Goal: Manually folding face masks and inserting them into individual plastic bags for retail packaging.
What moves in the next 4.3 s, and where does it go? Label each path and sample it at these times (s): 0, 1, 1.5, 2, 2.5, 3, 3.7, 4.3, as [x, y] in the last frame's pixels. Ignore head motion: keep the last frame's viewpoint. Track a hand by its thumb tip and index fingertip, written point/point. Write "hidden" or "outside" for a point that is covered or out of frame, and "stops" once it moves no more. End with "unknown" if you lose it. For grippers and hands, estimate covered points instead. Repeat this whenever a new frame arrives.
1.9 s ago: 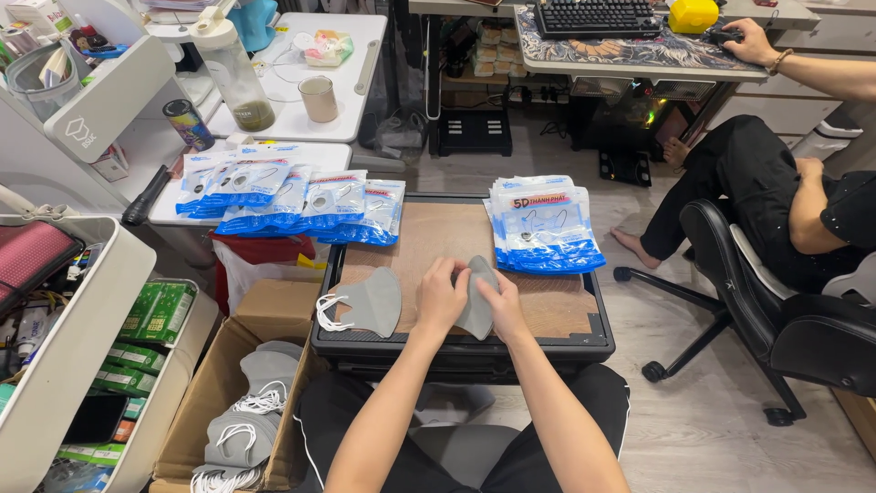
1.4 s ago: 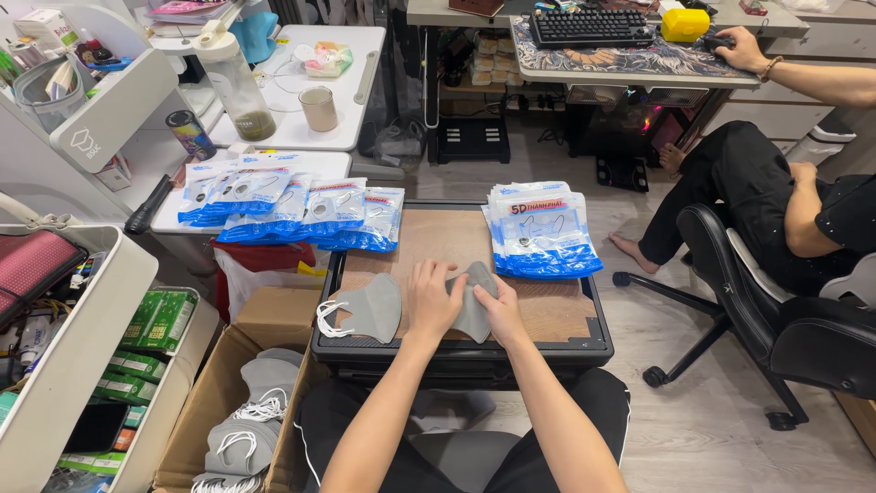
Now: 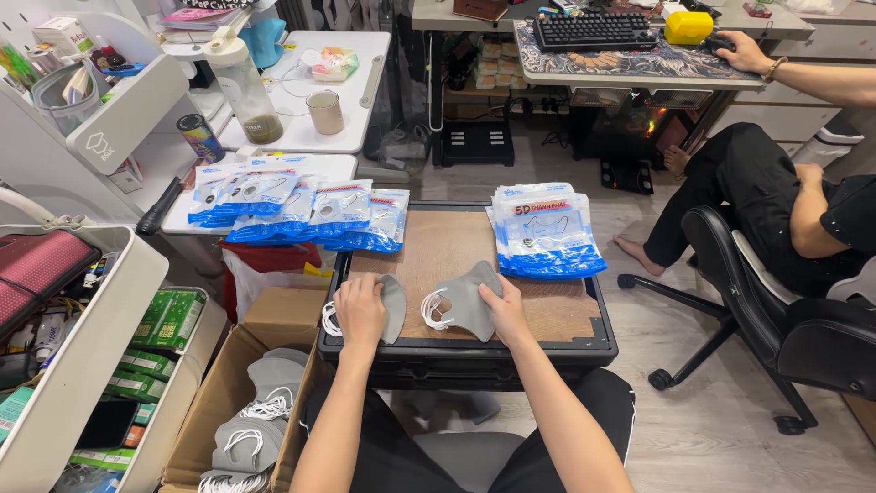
gray face mask: [381, 307] [477, 300] hidden hidden hidden hidden hidden hidden
gray face mask: hidden [373, 310] [373, 310] [373, 310] [383, 307] [385, 306] [384, 307] [455, 295]
left hand: [381, 285]/[377, 286] [478, 271]/[473, 273] [477, 270]/[469, 268] [474, 273]/[467, 270] [386, 287]/[379, 280] [385, 290]/[375, 286] [382, 291]/[376, 290] [451, 268]/[448, 263]

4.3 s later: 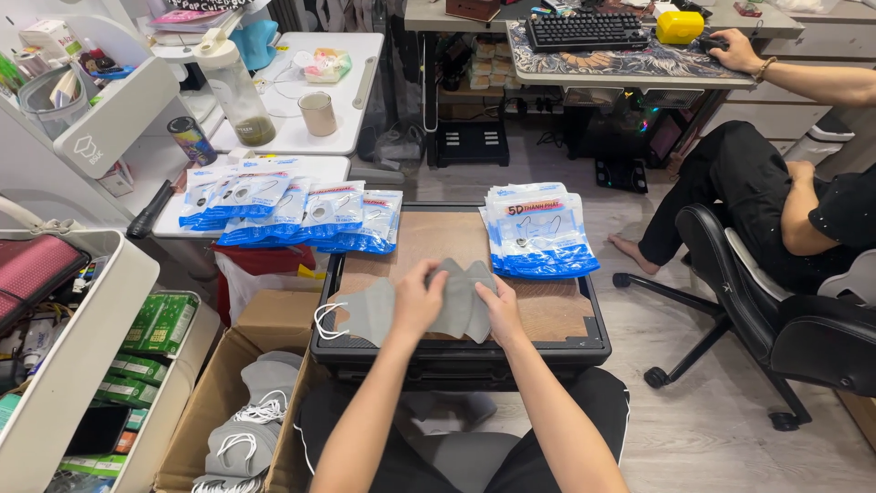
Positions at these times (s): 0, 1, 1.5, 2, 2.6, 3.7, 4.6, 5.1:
gray face mask: [364, 311] [364, 311] [364, 311] [381, 311] [379, 312] [475, 299] hidden hidden
left hand: [445, 270]/[442, 265] [477, 277]/[466, 272] [395, 277]/[392, 275] [384, 294]/[372, 287] [381, 297]/[373, 294] [475, 278]/[467, 271] [316, 296]/[314, 288] [279, 405]/[252, 400]
right hand: [475, 282]/[471, 275] [473, 282]/[471, 278] [475, 283]/[471, 279] [475, 285]/[470, 279] [474, 285]/[471, 280] [494, 273]/[474, 272] [479, 283]/[472, 276] [478, 284]/[469, 278]

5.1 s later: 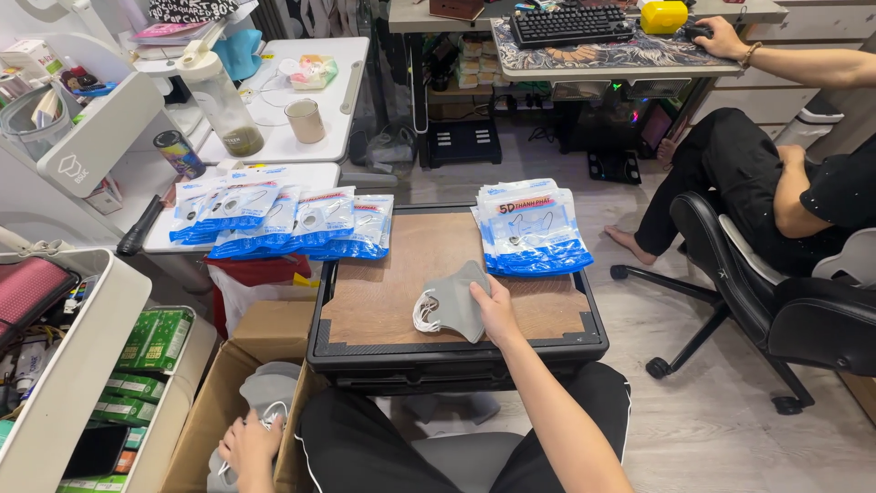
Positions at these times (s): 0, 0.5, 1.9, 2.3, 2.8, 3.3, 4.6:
thick stack of gray masks: [235, 463] [248, 457] [247, 449] [247, 461] [249, 453] [249, 450] [363, 305]
left hand: [280, 414]/[253, 410] [242, 422]/[211, 445] [269, 386]/[240, 392] [249, 435]/[225, 448] [256, 450]/[219, 449] [257, 449]/[217, 447] [373, 301]/[369, 270]

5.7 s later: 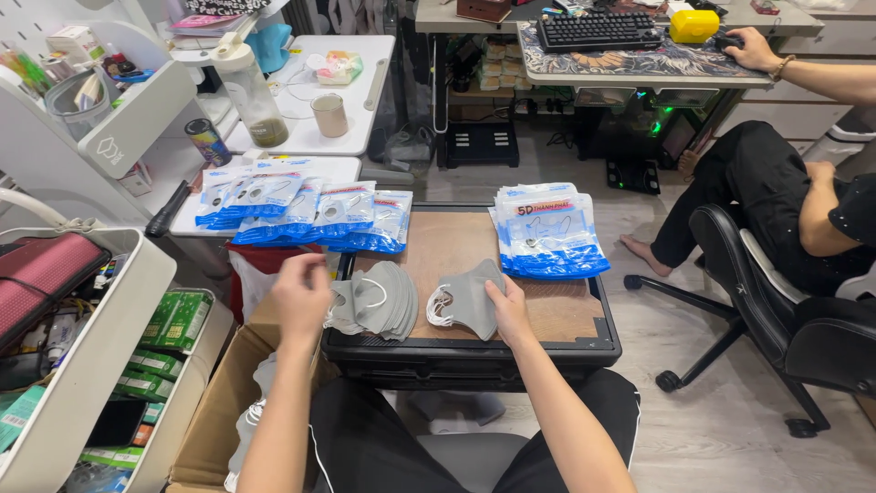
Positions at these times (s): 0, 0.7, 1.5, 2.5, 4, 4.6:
left hand: [317, 269]/[325, 258] [378, 281]/[363, 267] [368, 276]/[366, 271] [472, 282]/[471, 269] [374, 274]/[368, 260] [378, 276]/[367, 268]

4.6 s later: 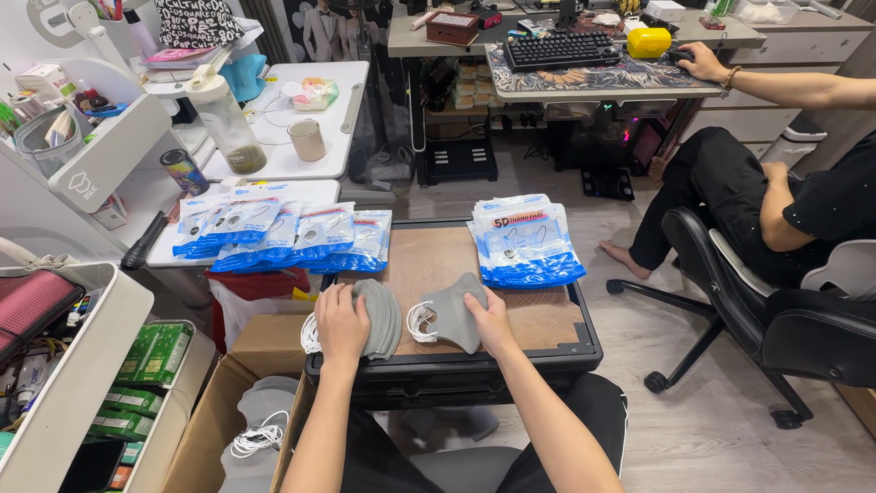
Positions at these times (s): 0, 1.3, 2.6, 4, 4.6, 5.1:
small stack of gray masks: [452, 314] [468, 312] [463, 314] [471, 330] [481, 318] [476, 339]
blue and white plastic mask bag: [526, 245] [526, 245] [511, 236] [423, 300] [423, 316] [423, 330]
left hand: [362, 296]/[351, 288] [462, 289]/[457, 282] [486, 221]/[478, 220] [446, 333]/[453, 313] [456, 336]/[446, 327] [457, 349]/[459, 325]
right hand: [464, 293]/[461, 290] [478, 288]/[464, 287] [463, 304]/[457, 293] [450, 314]/[452, 300] [490, 316]/[487, 303] [464, 330]/[473, 316]

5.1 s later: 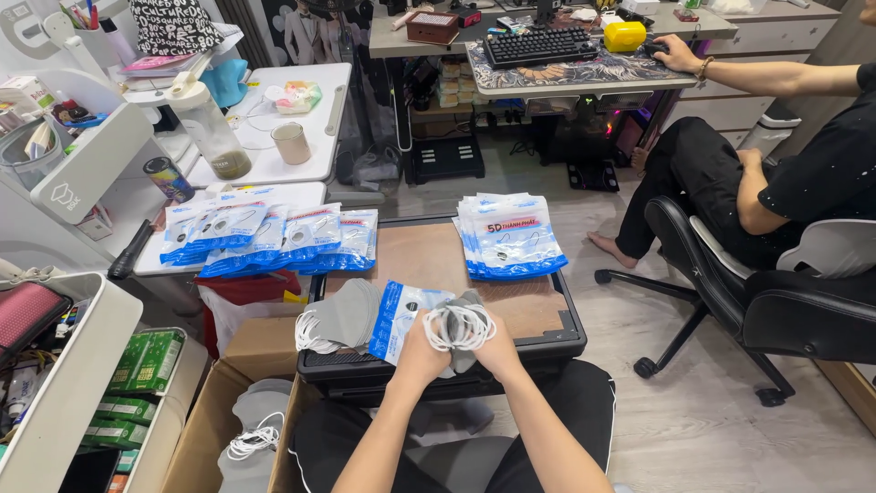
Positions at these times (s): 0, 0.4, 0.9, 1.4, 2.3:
small stack of gray masks: [460, 330] [470, 336] [479, 336] [470, 354] [451, 393]
blue and white plastic mask bag: [407, 323] [414, 317] [428, 316] [453, 325] [450, 387]
left hand: [442, 340]/[443, 317] [447, 343]/[451, 298] [464, 337]/[465, 320] [471, 343]/[477, 330] [425, 385]/[436, 379]
right hand: [448, 321]/[457, 307] [456, 319]/[466, 319] [466, 323]/[470, 329] [471, 333]/[471, 333] [486, 377]/[482, 355]

